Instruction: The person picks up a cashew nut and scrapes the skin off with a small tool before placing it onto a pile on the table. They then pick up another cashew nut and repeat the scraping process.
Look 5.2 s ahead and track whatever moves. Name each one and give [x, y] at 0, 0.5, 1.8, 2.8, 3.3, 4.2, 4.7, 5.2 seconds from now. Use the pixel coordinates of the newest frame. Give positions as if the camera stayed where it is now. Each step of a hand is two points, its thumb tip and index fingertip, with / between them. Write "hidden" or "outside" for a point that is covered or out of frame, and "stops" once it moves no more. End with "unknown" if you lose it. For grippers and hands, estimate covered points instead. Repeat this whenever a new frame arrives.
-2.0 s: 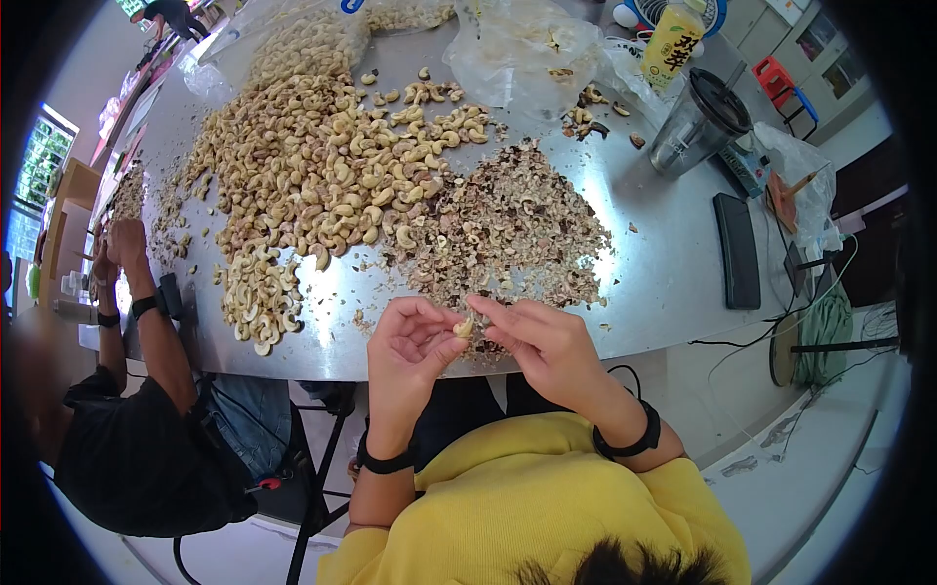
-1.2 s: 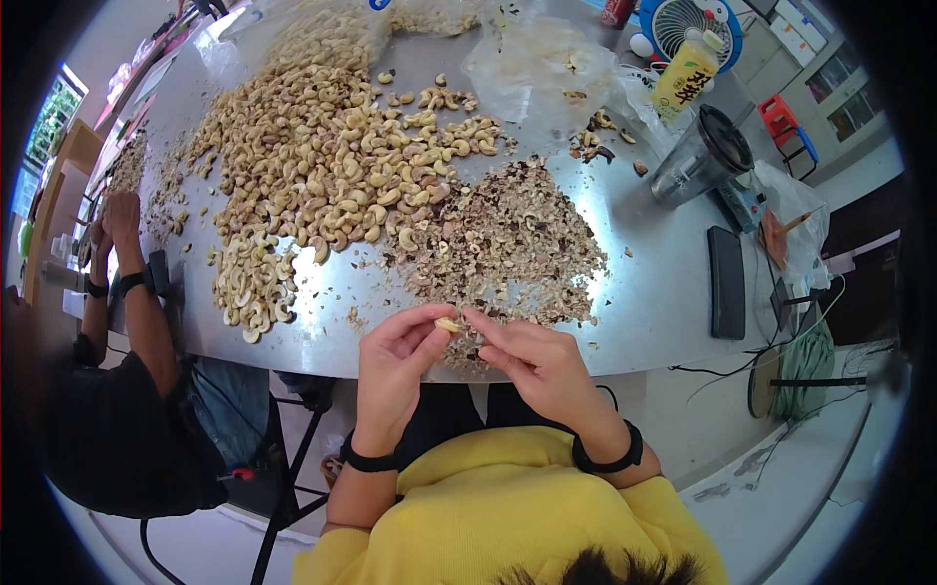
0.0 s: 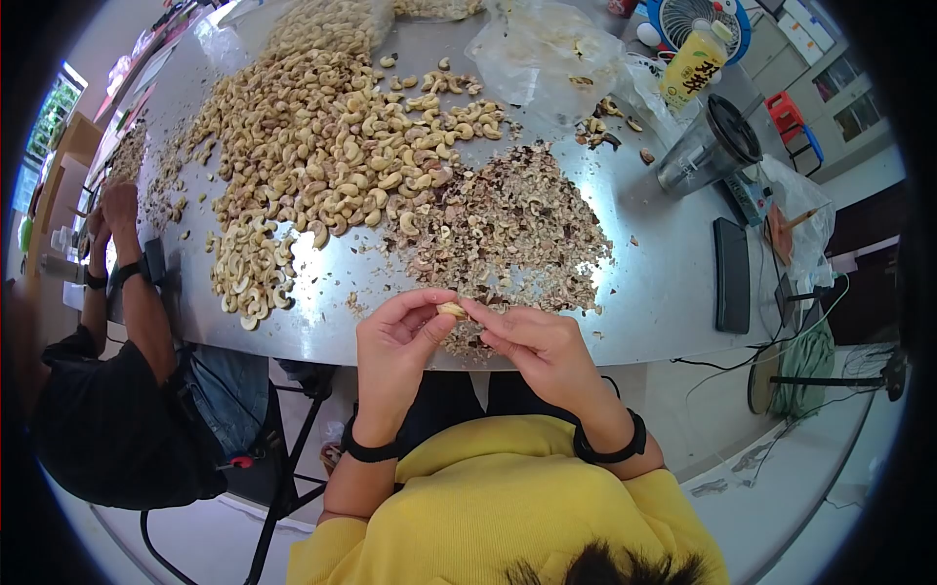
right hand: [490, 342]/[468, 302] [491, 344]/[468, 302] [500, 335]/[484, 289] [501, 342]/[477, 299] stops

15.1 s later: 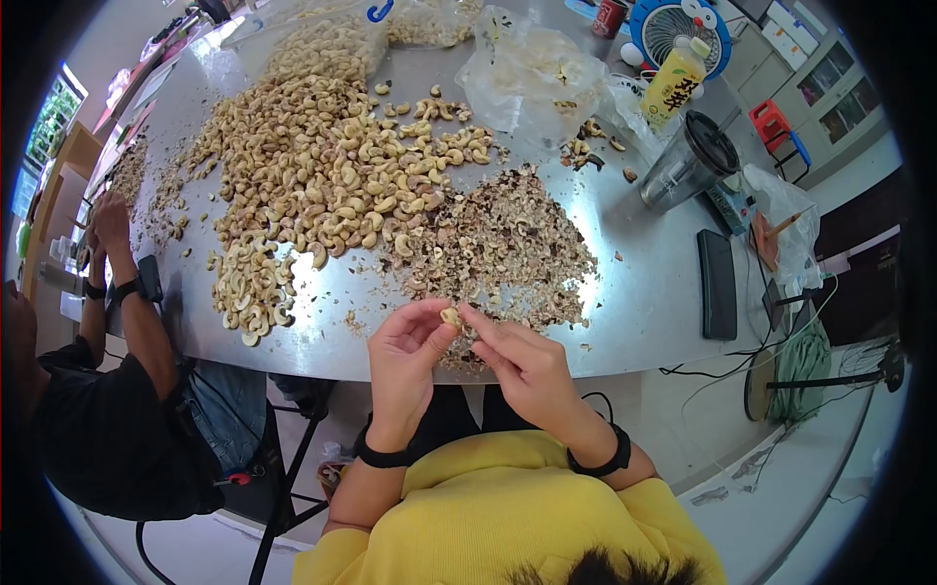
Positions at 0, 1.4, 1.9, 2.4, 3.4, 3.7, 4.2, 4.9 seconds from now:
small wooden-handled scraping knife: [467, 329] [464, 332] [468, 329] [501, 315] [526, 323] [521, 304] [505, 312] [513, 309]
right hand: [479, 348]/[466, 308] [490, 353]/[461, 310] [488, 349]/[465, 305] [494, 333]/[500, 285] [498, 324]/[513, 300] [509, 320]/[516, 271] [501, 327]/[498, 291] [507, 326]/[506, 281]

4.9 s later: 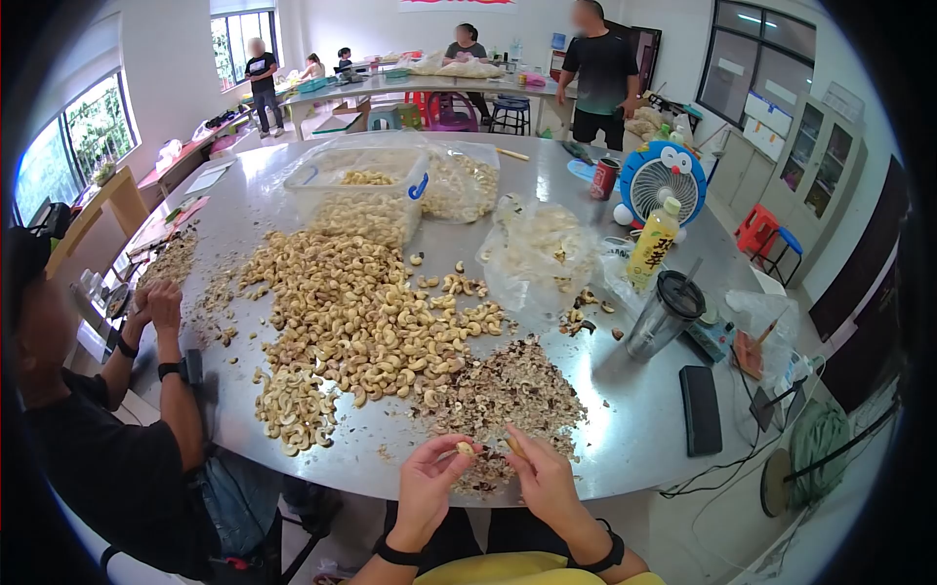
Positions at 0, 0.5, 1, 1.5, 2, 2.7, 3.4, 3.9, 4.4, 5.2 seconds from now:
right hand: [510, 459]/[511, 426] [509, 463]/[508, 423] [508, 458]/[508, 438] [512, 453]/[517, 443] [508, 458]/[508, 438] [504, 460]/[502, 432] [503, 463]/[502, 437] stops

